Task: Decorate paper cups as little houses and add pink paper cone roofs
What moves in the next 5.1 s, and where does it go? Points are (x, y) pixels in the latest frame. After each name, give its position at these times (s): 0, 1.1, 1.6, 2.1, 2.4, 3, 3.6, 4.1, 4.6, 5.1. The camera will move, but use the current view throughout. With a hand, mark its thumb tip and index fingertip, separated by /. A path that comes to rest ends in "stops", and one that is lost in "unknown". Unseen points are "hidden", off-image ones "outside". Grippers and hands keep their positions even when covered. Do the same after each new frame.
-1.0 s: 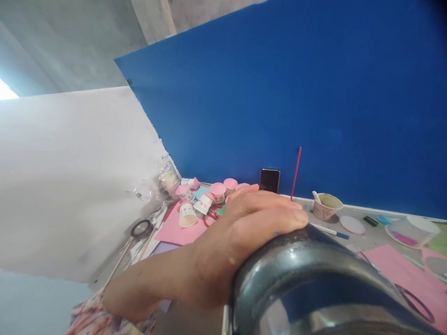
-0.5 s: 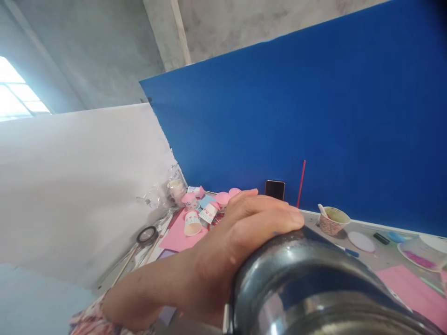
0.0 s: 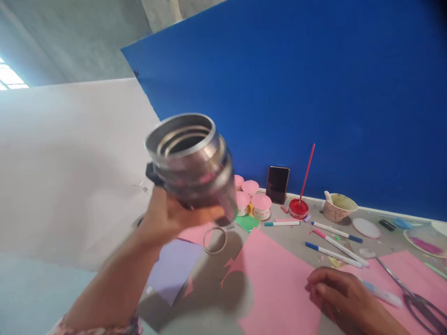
dark steel thermos: (199, 172) (204, 166) stops
plain white paper cup: hidden hidden hidden hidden hidden hidden (277, 239) (310, 274) (306, 296) (285, 261)
left hand: (223, 209)/(213, 181) (213, 167)/(199, 158) (160, 166)/(163, 168) (175, 178)/(174, 172) (167, 175)/(169, 176) (154, 168)/(152, 163) (270, 239)/(272, 236) (296, 265)/(306, 284) (303, 276)/(317, 285) (282, 246)/(296, 256)
right hand: (311, 281)/(309, 288) (311, 286)/(312, 292) (313, 288)/(313, 293) (313, 286)/(313, 289) (312, 290)/(312, 292) (311, 293)/(312, 297) (320, 271)/(314, 263) (317, 277)/(310, 245) (322, 292)/(302, 264) (395, 240)/(387, 248)

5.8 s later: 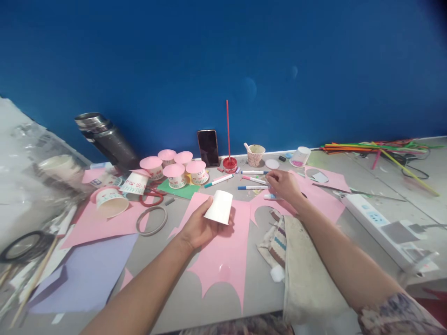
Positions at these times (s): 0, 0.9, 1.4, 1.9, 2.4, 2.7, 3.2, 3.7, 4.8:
white marker with pink tip: (256, 180) (256, 180) (256, 180) (256, 180) (256, 180) (250, 177) (230, 197) (253, 183) (236, 200)
pink marker cap: (246, 177) (246, 177) (246, 177) (246, 177) (246, 177) (244, 174) (208, 205) (189, 213) (190, 213)
left hand: (215, 197)/(229, 200) (220, 208)/(227, 203) (231, 224)/(226, 205) (227, 221)/(221, 201) (228, 217)/(220, 199) (227, 217)/(216, 195) (213, 210)/(221, 210) (192, 211)/(195, 208) (206, 196)/(224, 204)
right hand: (269, 178)/(266, 181) (275, 168)/(275, 177) (268, 171)/(268, 179) (235, 170)/(235, 173) (261, 181)/(264, 185) (261, 180)/(263, 183) (233, 204)/(232, 206) (261, 178)/(262, 185) (240, 205)/(239, 207)

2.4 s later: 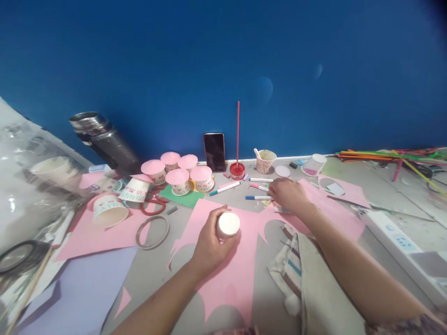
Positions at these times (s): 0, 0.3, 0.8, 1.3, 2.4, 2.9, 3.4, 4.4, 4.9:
plain white paper cup: (228, 226) (225, 225) (225, 226) (225, 226) (222, 230) (221, 241) (227, 238) (223, 232) (223, 233)
white marker with pink tip: (261, 188) (263, 187) (254, 227) (277, 203) (264, 229) (272, 233) (273, 235) (257, 248) (257, 246)
pink marker cap: (254, 185) (253, 183) (220, 231) (196, 228) stops
left hand: (236, 233)/(227, 212) (236, 235)/(223, 207) (224, 234)/(231, 232) (198, 226)/(201, 221) (213, 209)/(232, 218) (216, 213)/(229, 215) (225, 233)/(231, 218) (219, 218)/(230, 218) (220, 218)/(230, 217)
right hand: (271, 191)/(273, 194) (271, 190)/(273, 193) (247, 230)/(246, 231) (277, 194)/(277, 201) (254, 227)/(252, 229) (260, 232)/(256, 230) (261, 236)/(257, 232) (246, 247)/(239, 246) (246, 245)/(238, 246)

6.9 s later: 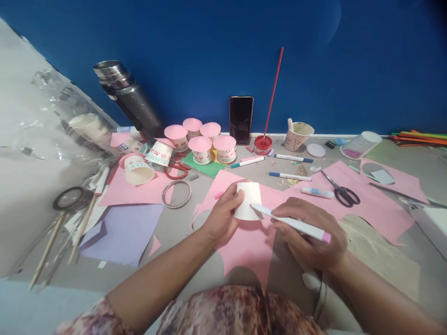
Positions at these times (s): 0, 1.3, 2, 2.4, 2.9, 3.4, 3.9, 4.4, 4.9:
white marker with pink tip: (291, 221) (293, 222) (293, 221) (294, 222) (292, 225) (297, 225) (297, 226) (297, 227) (300, 229)

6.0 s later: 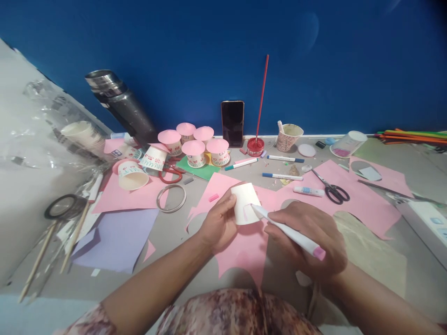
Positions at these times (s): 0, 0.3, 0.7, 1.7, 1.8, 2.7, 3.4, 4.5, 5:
white marker with pink tip: (288, 230) (290, 230) (292, 229) (298, 225) (298, 225) (302, 235) (304, 231) (306, 230) (301, 229)
right hand: (269, 223)/(268, 220) (271, 222)/(270, 222) (272, 220)/(272, 221) (280, 216)/(278, 220) (280, 217)/(278, 220) (285, 229)/(278, 229) (287, 228)/(280, 227) (289, 228)/(283, 226) (285, 227)/(278, 229)

